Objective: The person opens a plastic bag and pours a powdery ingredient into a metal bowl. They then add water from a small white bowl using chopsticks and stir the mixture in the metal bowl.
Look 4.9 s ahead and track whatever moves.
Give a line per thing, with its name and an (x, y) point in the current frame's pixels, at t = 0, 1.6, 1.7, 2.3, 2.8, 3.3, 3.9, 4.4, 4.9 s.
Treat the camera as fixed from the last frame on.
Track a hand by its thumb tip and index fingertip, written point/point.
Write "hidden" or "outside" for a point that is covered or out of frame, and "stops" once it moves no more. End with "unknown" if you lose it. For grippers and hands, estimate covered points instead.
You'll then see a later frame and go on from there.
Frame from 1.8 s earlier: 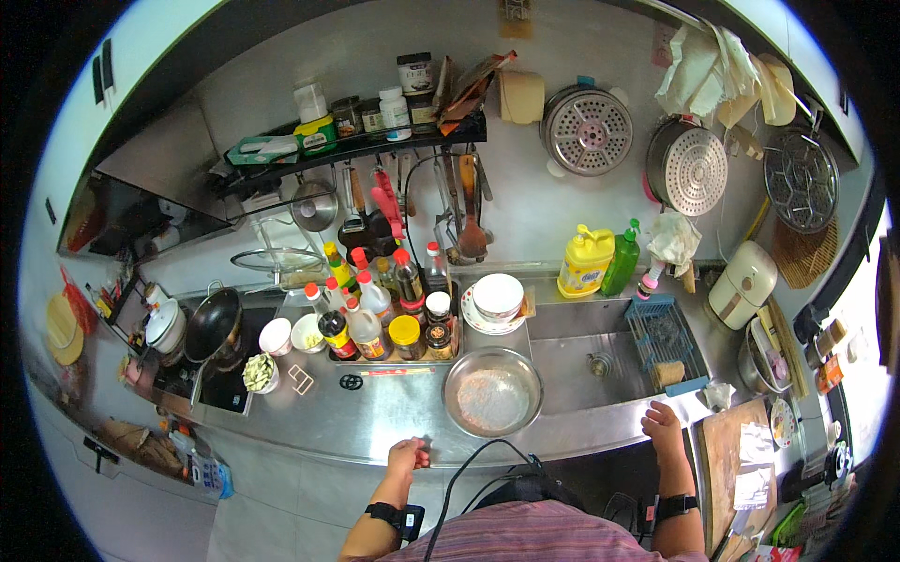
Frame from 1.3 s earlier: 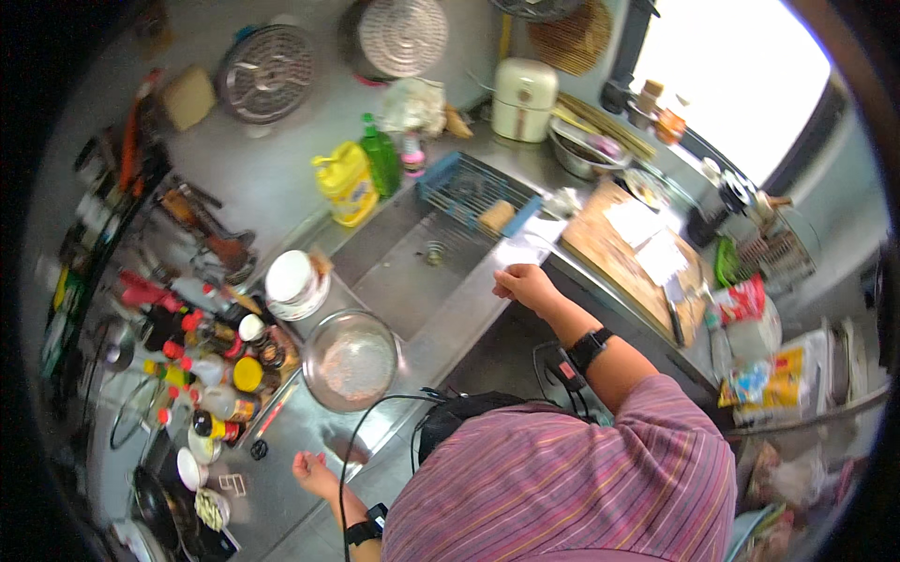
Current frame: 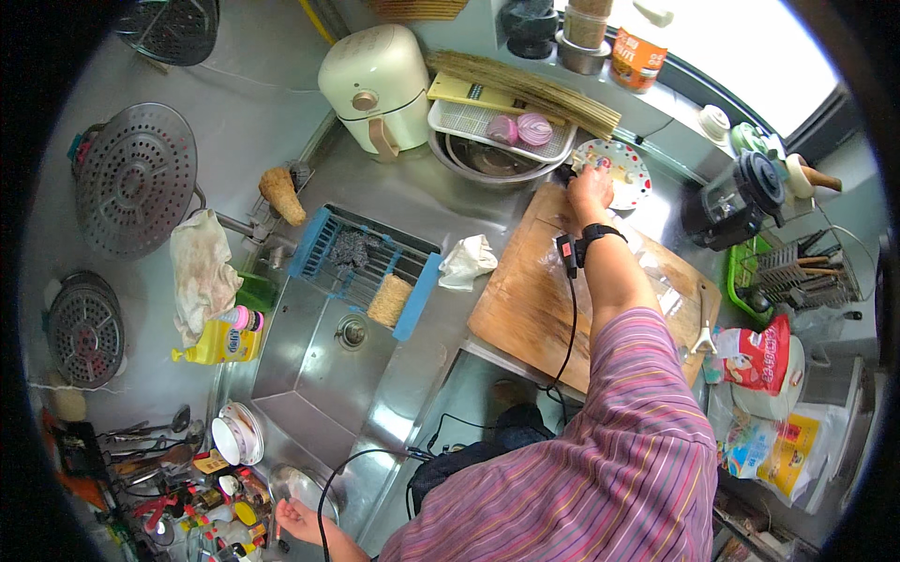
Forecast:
small yellow and white powder packet: (602, 167) (308, 546) (310, 542) (324, 519) (287, 552) (279, 552) (283, 544) stops
left hand: (290, 500)/(283, 500) (325, 501)/(329, 498) (325, 500)/(330, 498) (332, 482)/(329, 467) (303, 517)/(301, 509) (288, 536)/(281, 534) (290, 531)/(287, 530) stops
right hand: (574, 181)/(584, 171) (332, 502)/(340, 484) (336, 500)/(345, 480) (344, 479)/(347, 466) (356, 475)/(349, 458) (395, 437)/(398, 431) (410, 428)/(413, 426) (410, 432)/(415, 429) (417, 432)/(420, 429)

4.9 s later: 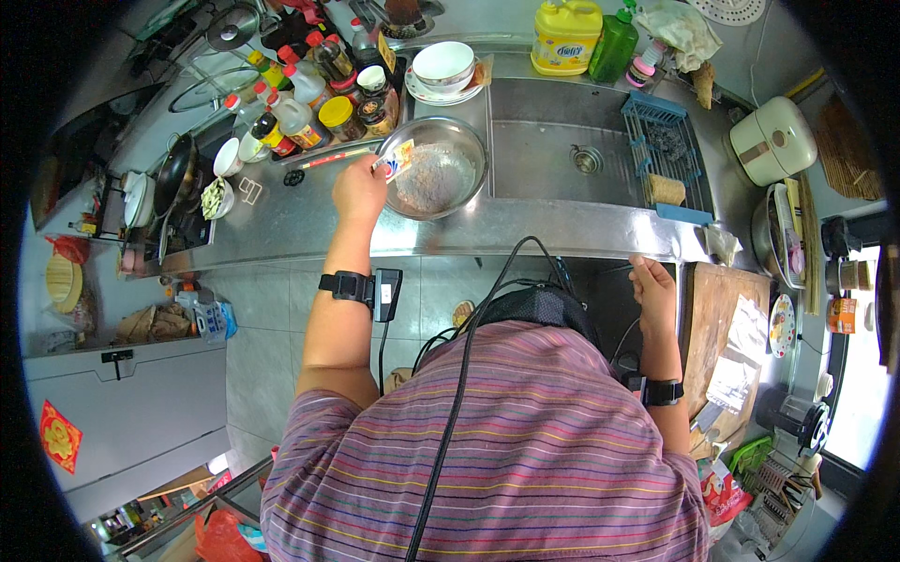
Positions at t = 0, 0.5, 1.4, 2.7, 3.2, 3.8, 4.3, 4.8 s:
small yellow and white powder packet: (395, 160) (397, 157) (399, 138) (779, 311) (774, 333) (783, 322) hidden hidden
left hand: (385, 168)/(380, 163) (384, 164)/(377, 158) (392, 151)/(392, 147) (626, 211)/(626, 186) (548, 204)/(539, 188) (461, 197)/(467, 203) (327, 267)/(325, 266) (321, 314)/(317, 314)
right hand: (636, 258)/(631, 260) (636, 260)/(631, 263) (641, 261)/(635, 264) (765, 312)/(763, 315) (759, 333)/(762, 335) (714, 242)/(722, 238) (507, 102)/(507, 77) (470, 91)/(469, 84)

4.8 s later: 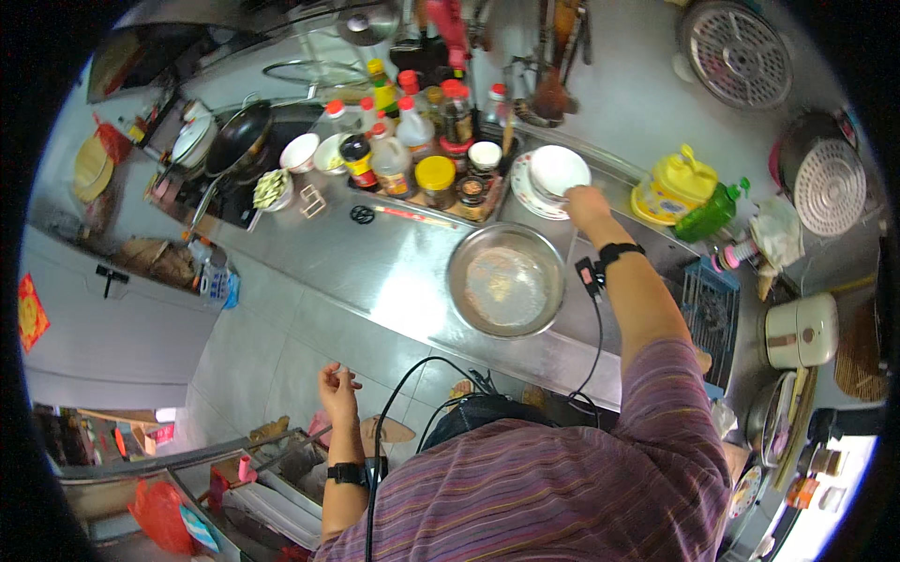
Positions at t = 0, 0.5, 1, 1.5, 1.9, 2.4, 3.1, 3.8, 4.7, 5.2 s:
small white bowl: (560, 171) (576, 166) (665, 281) (660, 272) (648, 260) (677, 278) (693, 274) stops
left hand: (345, 367)/(339, 364) (400, 302)/(395, 293) (637, 278)/(631, 281) (648, 294)/(644, 248) (644, 257)/(612, 237) (664, 273)/(645, 275) (681, 271)/(659, 268) (677, 273)/(658, 272) stops
right hand: (568, 207)/(568, 199) (588, 207)/(586, 203) (658, 327)/(663, 319) (695, 310)/(698, 305) (711, 275)/(725, 268) (702, 250)/(710, 239) (705, 252)/(714, 235) (702, 251)/(706, 236) stops

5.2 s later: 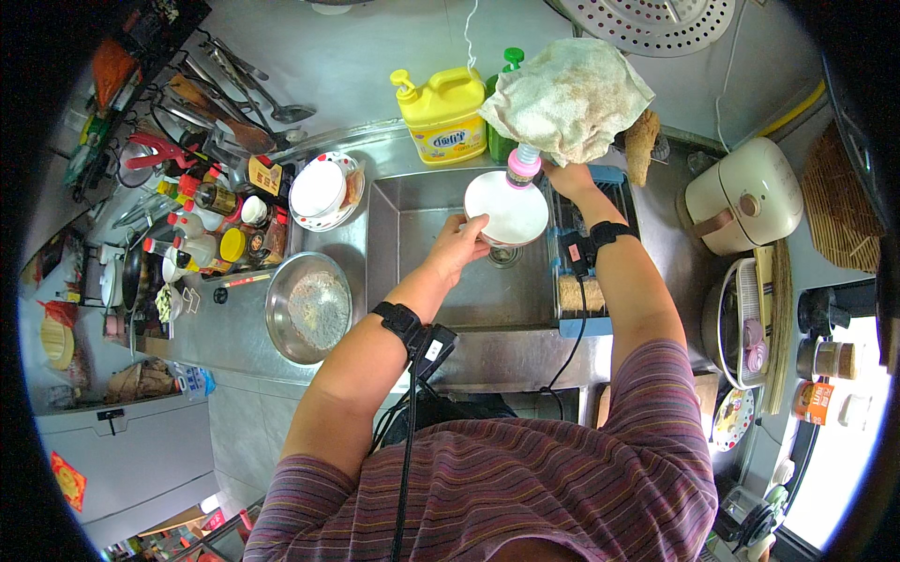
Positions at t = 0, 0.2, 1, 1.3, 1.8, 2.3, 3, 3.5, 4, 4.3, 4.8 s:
small white bowl: (506, 209) (507, 208) (480, 219) (389, 240) (246, 304) (234, 298) (259, 284) (301, 292) (280, 315) (251, 326) (208, 330)
pair of black chopsticks: hidden hidden hidden hidden hidden hidden outside outside (665, 528) (404, 448) (277, 421)
left hand: (485, 214)/(478, 220) (486, 213)/(479, 219) (452, 229)/(454, 228) (355, 251)/(372, 247) (219, 323)/(237, 304) (207, 314)/(227, 298) (239, 312)/(258, 291) (269, 317)/(287, 296) (250, 336)/(270, 318) (224, 340)/(243, 328) (190, 344)/(206, 335)
right hand: (539, 164)/(547, 143) (541, 164)/(549, 145) (545, 190)/(557, 179) (515, 261)/(518, 248) (372, 346)/(378, 329) (632, 455)/(632, 456) outside outside outside/(729, 545) (392, 461)/(412, 418) (275, 421)/(267, 372)

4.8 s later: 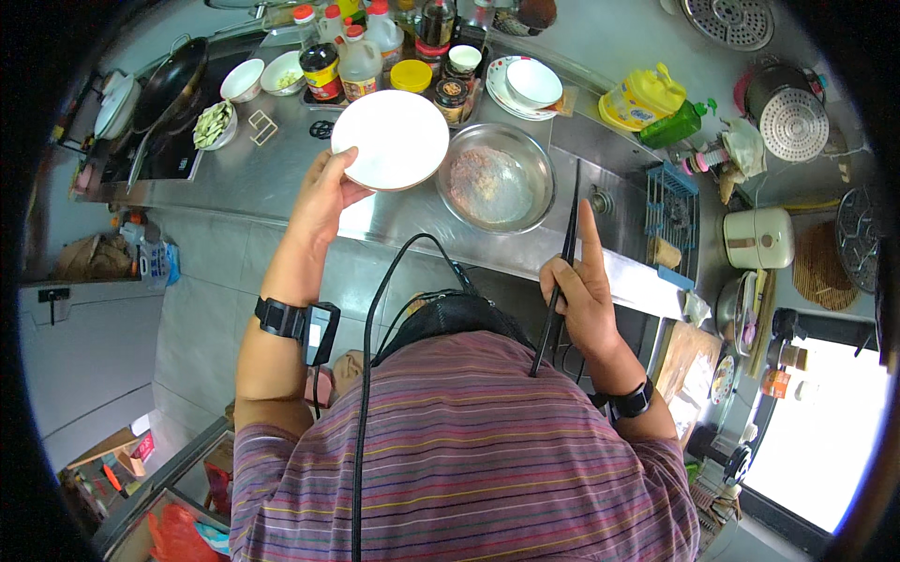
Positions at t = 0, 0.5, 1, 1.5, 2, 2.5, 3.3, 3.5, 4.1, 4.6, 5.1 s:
small white bowl: (390, 140) (376, 137) (396, 143) (435, 123) (438, 151) (440, 166) (452, 167) (455, 168) (463, 163) (469, 160) (471, 158)
pair of black chopsticks: (560, 267) (595, 195) (594, 157) (562, 183) (549, 201) (537, 199) (535, 196) (527, 202) (528, 201) (542, 193) (530, 197)
left hand: (352, 145)/(360, 150) (340, 150)/(347, 154) (366, 158)/(372, 161) (399, 130)/(404, 134) (409, 157)/(407, 161) (419, 175)/(404, 175) (438, 172)/(413, 167) (438, 172)/(414, 167) (444, 165)/(426, 163) (451, 159)/(433, 157) (453, 156)/(435, 154)
right hand: (560, 266)/(584, 208) (589, 178)/(600, 135) (606, 148)/(573, 154) (546, 165)/(535, 182) (547, 183)/(545, 194) (528, 187)/(527, 197) (527, 190)/(527, 193) (521, 194)/(521, 196) (522, 191)/(524, 192) (525, 188)/(525, 190) (517, 189)/(515, 190)

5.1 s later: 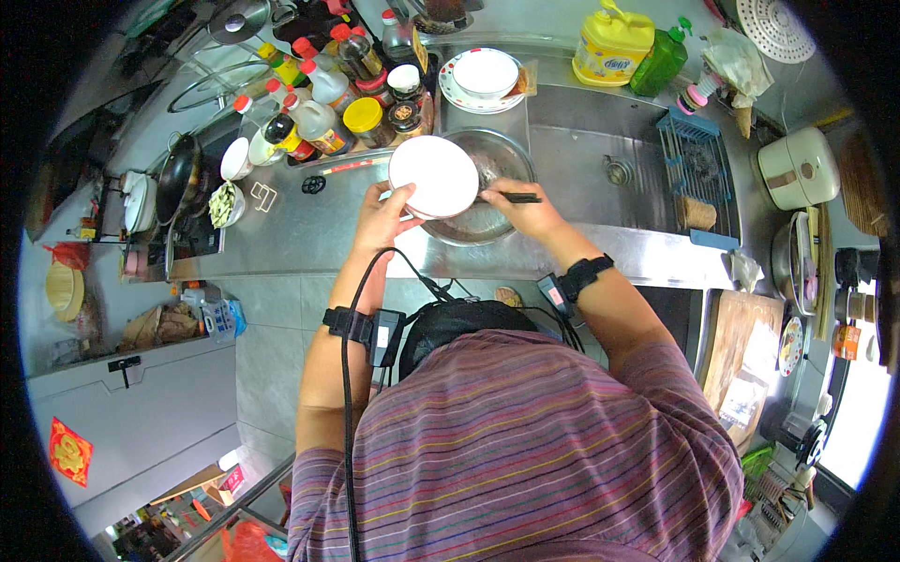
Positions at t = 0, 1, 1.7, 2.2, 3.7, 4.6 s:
small white bowl: (433, 177) (428, 170) (417, 163) (414, 165) (426, 170) (436, 155)
pair of black chopsticks: (509, 197) (504, 193) (486, 217) (492, 180) (516, 177) (511, 185)
left hand: (410, 184)/(401, 183) (400, 173)/(398, 174) (386, 170)/(391, 167) (381, 173)/(386, 172) (397, 172)/(393, 174) (403, 159)/(410, 163)
right hand: (491, 193)/(494, 193) (495, 188)/(498, 186) (470, 225)/(471, 219) (480, 176)/(482, 175) (501, 176)/(503, 177) (496, 187)/(497, 185)

